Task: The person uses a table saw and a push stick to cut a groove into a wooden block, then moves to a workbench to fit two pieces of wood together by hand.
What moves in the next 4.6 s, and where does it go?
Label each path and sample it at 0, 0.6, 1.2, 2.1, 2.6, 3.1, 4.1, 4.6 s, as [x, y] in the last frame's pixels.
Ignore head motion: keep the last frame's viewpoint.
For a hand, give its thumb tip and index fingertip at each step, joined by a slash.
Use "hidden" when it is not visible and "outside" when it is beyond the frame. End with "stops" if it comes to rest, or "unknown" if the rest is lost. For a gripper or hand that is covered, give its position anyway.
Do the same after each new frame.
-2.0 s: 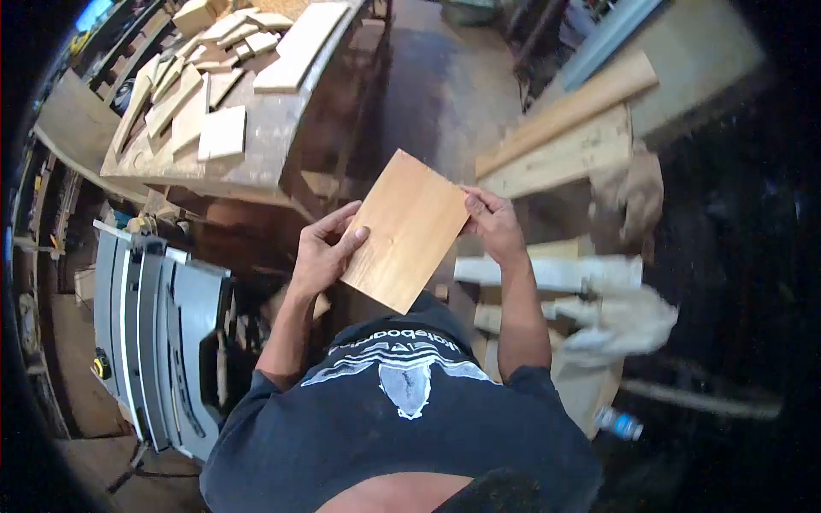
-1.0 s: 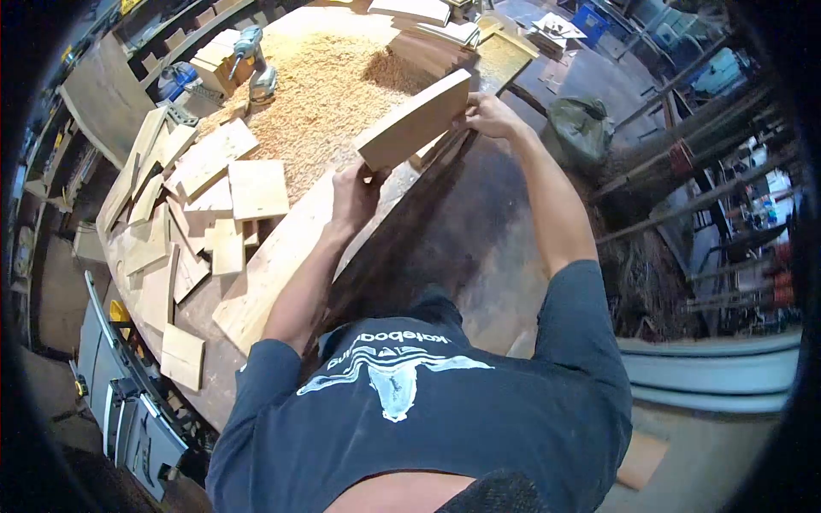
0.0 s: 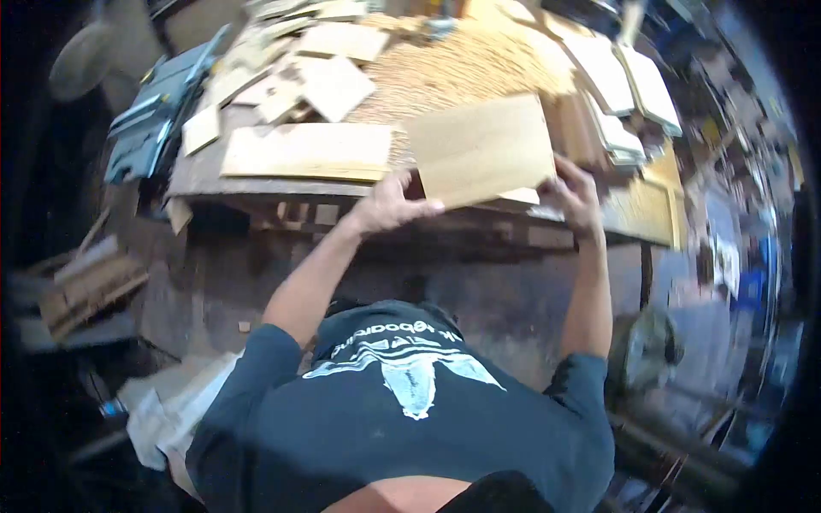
short rectangular wooden board: [480, 151] [157, 313] [103, 297] [69, 218] [85, 151] [109, 110] [129, 110] [129, 107]
left hand: [440, 207]/[436, 178] [185, 344]/[189, 334] [106, 302]/[109, 305] [69, 223]/[72, 224] [82, 157]/[86, 154] [107, 109]/[115, 99] [130, 107]/[138, 94] [125, 113]/[131, 100]
right hand: [543, 178]/[540, 153] [153, 285]/[152, 269] [91, 269]/[94, 272] [67, 202]/[70, 204] [83, 161]/[86, 163] [111, 149]/[118, 152] [120, 145]/[121, 150] [120, 146]/[119, 155]

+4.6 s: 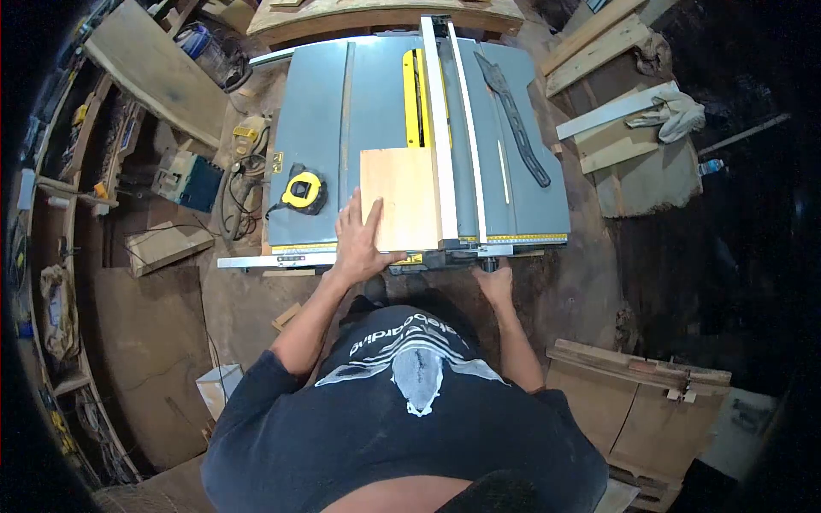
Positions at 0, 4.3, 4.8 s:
short rectangular wooden board: [399, 199] [392, 175] [393, 171]
left hand: [401, 257]/[379, 198] [401, 217]/[383, 172] [402, 220]/[382, 172]

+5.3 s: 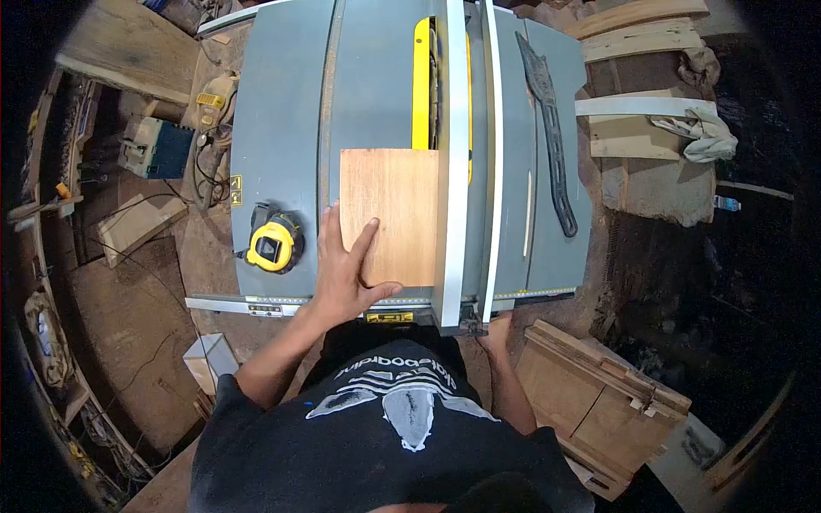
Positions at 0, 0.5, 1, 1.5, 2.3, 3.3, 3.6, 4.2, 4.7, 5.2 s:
short rectangular wooden board: [390, 217] [389, 222] [389, 226] [389, 230] [382, 342] [669, 184] [654, 79] outside outside outside
table saw rip fence: [475, 154] [473, 146] [473, 148] [478, 143] [452, 125] stops
black fence adjustment knob: [485, 330] [488, 312] stops
right hand: [474, 307]/[485, 293] [475, 305]/[483, 294] [473, 307]/[483, 300] [474, 313]/[483, 302] [522, 342]/[534, 317] [673, 199]/[667, 193] [663, 92]/[652, 86] outside outside [684, 32]/[647, 7]

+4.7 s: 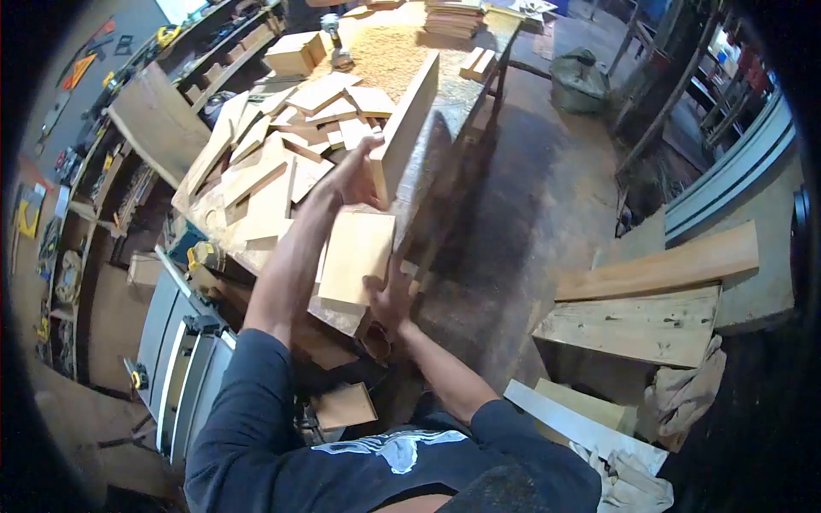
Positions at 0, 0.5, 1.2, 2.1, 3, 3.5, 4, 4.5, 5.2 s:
long pale wooden plank: [404, 126] [302, 363] outside [179, 495] [166, 441] [169, 437] [177, 429] stops
table saw rip fence: [187, 387] [187, 387] [187, 387] [187, 387] [187, 387] [187, 387] [187, 387] [187, 387] [191, 409]
left hand: [381, 137]/[401, 167] [317, 494]/[329, 436] outside outside/[178, 512] [147, 449]/[146, 433] [151, 428]/[148, 416] [152, 423]/[150, 411] stops
right hand: [367, 280]/[396, 255] [318, 476]/[331, 412] outside outside/[192, 507] [166, 459]/[171, 456] [164, 456]/[168, 454] [181, 451]/[185, 448] [199, 473]/[208, 478] [204, 467]/[209, 470]

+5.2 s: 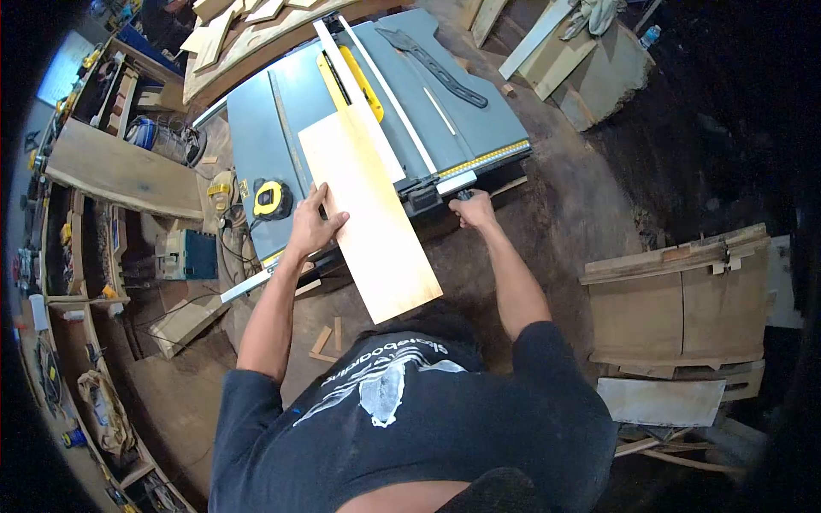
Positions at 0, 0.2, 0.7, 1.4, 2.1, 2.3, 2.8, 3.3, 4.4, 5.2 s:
left hand: [346, 218]/[323, 186] [343, 218]/[320, 186] [345, 218]/[321, 186] [345, 218]/[320, 187] [345, 220]/[320, 187] [346, 221]/[319, 187] [344, 230]/[320, 192] stops
right hand: [453, 205]/[460, 205] [453, 204]/[461, 204] [453, 206]/[461, 206] [452, 204]/[462, 205] [452, 205]/[460, 205] [451, 207]/[461, 205] [458, 226]/[466, 213] [400, 250]/[398, 243] [510, 164]/[501, 162] [465, 229]/[452, 238]

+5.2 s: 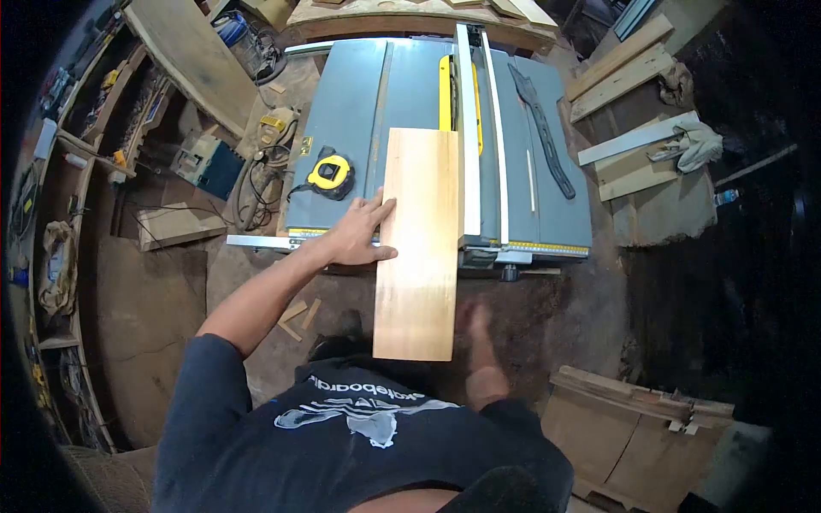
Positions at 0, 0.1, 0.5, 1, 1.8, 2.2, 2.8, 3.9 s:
long pale wooden plank: [418, 241] [418, 245] [417, 264] [414, 264] [417, 251] [418, 237] [420, 211] [417, 156]
left hand: [391, 255]/[389, 198] [390, 257]/[389, 201] [384, 264]/[387, 216] [380, 271]/[388, 212] [381, 268]/[391, 199] [383, 252]/[392, 181] [387, 220]/[392, 160] [382, 251]/[389, 201]
right hand: [485, 291]/[469, 292] [442, 298]/[428, 296] [391, 269]/[382, 254] [380, 249]/[375, 251] [373, 379]/[372, 354] [386, 340]/[374, 335] [388, 310]/[378, 302] [396, 248]/[389, 266]

